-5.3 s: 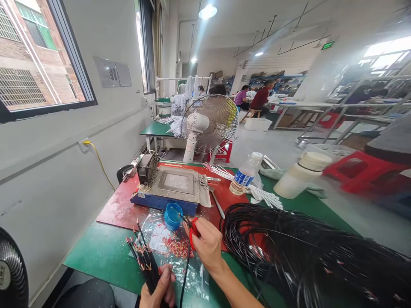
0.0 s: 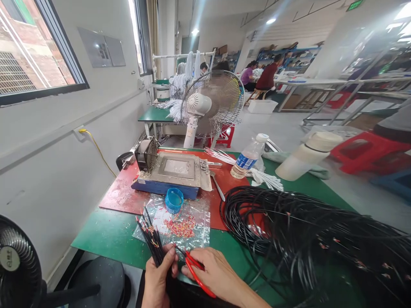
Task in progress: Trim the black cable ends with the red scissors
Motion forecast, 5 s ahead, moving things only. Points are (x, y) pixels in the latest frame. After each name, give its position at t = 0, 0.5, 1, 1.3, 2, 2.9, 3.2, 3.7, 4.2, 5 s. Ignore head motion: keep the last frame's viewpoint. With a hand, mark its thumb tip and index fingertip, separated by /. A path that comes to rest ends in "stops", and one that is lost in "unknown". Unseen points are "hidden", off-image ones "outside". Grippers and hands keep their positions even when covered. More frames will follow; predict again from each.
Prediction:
red scissors: (194, 268) (195, 266) (190, 245) (191, 247) (190, 248) (189, 253) (190, 249) (189, 252) stops
bundle of black cables: (153, 243) (154, 242) (156, 242) (156, 243) (159, 244) (161, 245) (159, 245) stops
left hand: (174, 247)/(174, 247) (174, 248)/(174, 247) (178, 253)/(178, 251) (179, 253)/(178, 251) (177, 253)/(181, 264) (178, 259)/(181, 270) (177, 254)/(181, 266) (175, 251)/(178, 264) stops
right hand: (184, 266)/(197, 275) (186, 260)/(202, 273) (177, 242)/(183, 258) (179, 244)/(184, 259) (178, 242)/(182, 262) (177, 249)/(184, 266) (178, 239)/(181, 265) (175, 247)/(179, 265) (178, 242)/(182, 265) (175, 252)/(181, 267)

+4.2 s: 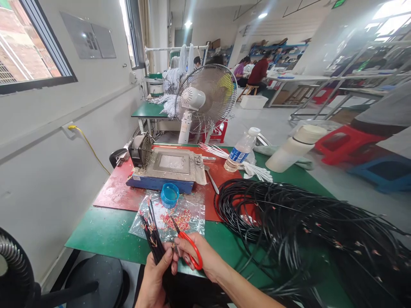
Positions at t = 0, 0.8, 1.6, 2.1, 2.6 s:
red scissors: (187, 243) (187, 245) (185, 241) (187, 244) (178, 266)
left hand: (172, 246)/(176, 258) (171, 246)/(174, 258) (173, 250)/(177, 260) (171, 245)/(173, 247) (168, 246)/(167, 248)
right hand: (175, 236)/(179, 258) (172, 245)/(178, 260) (174, 238)/(182, 257) (174, 241)/(178, 249) (176, 267)/(173, 267)

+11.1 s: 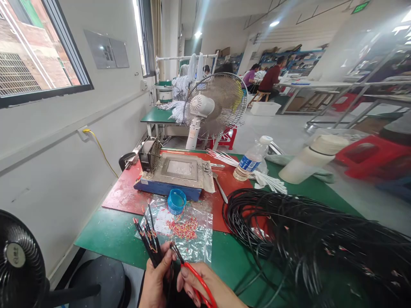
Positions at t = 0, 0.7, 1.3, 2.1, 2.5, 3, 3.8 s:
red scissors: (192, 273) (187, 276) (189, 273) (200, 251) (198, 252) (195, 268) (200, 259)
bundle of black cables: (153, 246) (153, 249) (155, 252) (157, 250) (161, 247) (159, 246) (163, 248)
left hand: (172, 251)/(172, 243) (172, 254)/(170, 247) (174, 256)/(172, 250) (176, 257)/(180, 260) (179, 256)/(181, 255) (179, 254)/(181, 252) (184, 260)/(181, 256)
right hand: (182, 264)/(176, 292) (185, 262)/(176, 293) (184, 266)/(183, 287) (183, 248)/(186, 258) (184, 248)/(179, 244) (181, 260)/(180, 263) (184, 253)/(186, 260)

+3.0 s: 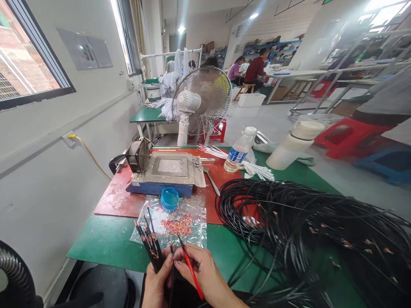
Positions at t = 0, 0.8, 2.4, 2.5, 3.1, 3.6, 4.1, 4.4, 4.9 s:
red scissors: (189, 265) (193, 256) (381, 210) (369, 217) (192, 237) (192, 253) (196, 266) (195, 276) (194, 274)
bundle of black cables: (153, 248) (157, 250) (154, 247) (155, 248) (162, 252) (159, 251) (151, 248) stops
single black cable: (172, 274) (176, 278) outside outside hidden hidden hidden hidden hidden
single black cable: hidden hidden hidden hidden (179, 254) (177, 267) (172, 260) stops
left hand: (173, 253)/(176, 251) (178, 259)/(176, 255) (168, 253)/(167, 241) (171, 253)/(168, 243) (181, 263)/(182, 279) (177, 259)/(179, 256) (170, 252)/(172, 253) (171, 253)/(173, 255) (172, 251)/(173, 257)
right hand: (175, 260)/(175, 263) (178, 252)/(181, 258) (356, 202)/(367, 220) (341, 206)/(353, 223) (177, 242)/(178, 246) (177, 257)/(180, 263) (183, 267)/(188, 268) (184, 276)/(197, 282) (182, 272)/(200, 284)

